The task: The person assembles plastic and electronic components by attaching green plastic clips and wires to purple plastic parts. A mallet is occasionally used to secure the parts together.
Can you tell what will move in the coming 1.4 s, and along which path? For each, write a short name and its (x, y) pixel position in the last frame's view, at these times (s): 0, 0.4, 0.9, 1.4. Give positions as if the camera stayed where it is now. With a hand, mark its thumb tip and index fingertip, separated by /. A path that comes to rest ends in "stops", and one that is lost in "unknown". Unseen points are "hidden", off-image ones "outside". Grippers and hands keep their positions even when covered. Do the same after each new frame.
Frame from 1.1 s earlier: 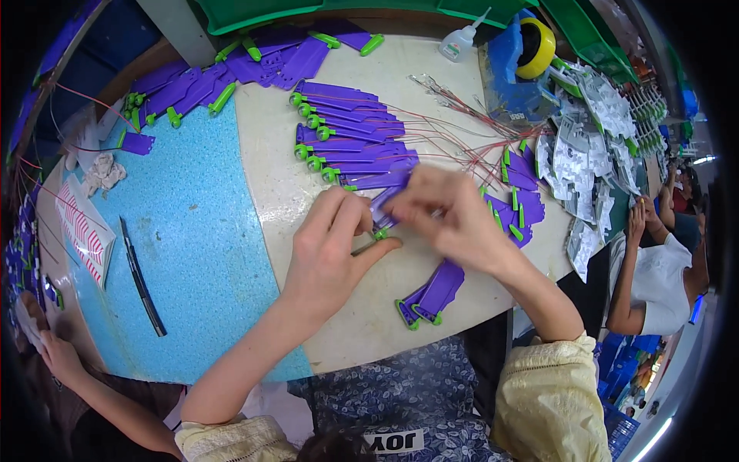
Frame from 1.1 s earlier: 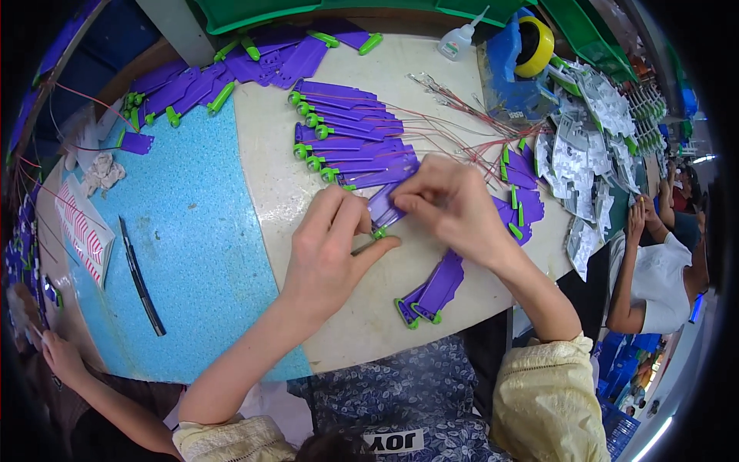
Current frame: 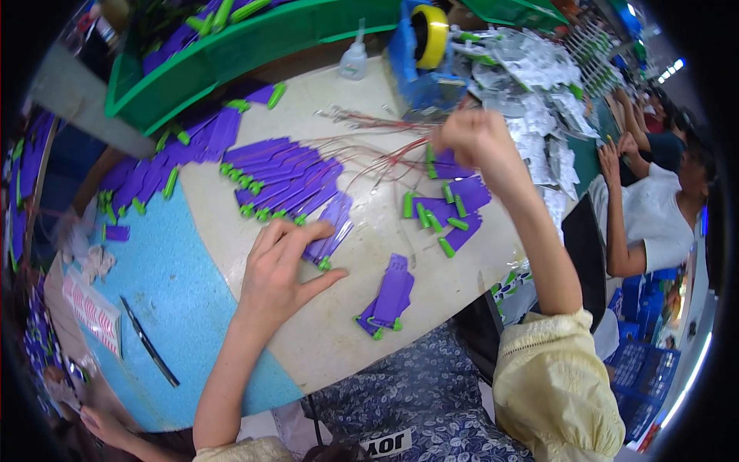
purple plastic part with green clip: (330, 228) (330, 230) (307, 226) (307, 226)
purple plastic part with green clip: (393, 295) (393, 295) (396, 290) (337, 267)
thin red wire with LED: hidden hidden (411, 251) (329, 259)
left hand: (336, 273)/(325, 226) (338, 268)/(328, 246) (393, 328)/(396, 298) (342, 282)/(313, 234)
right hand: (430, 138)/(431, 150) (353, 248)/(344, 239) (427, 255)/(421, 244) (340, 261)/(339, 257)

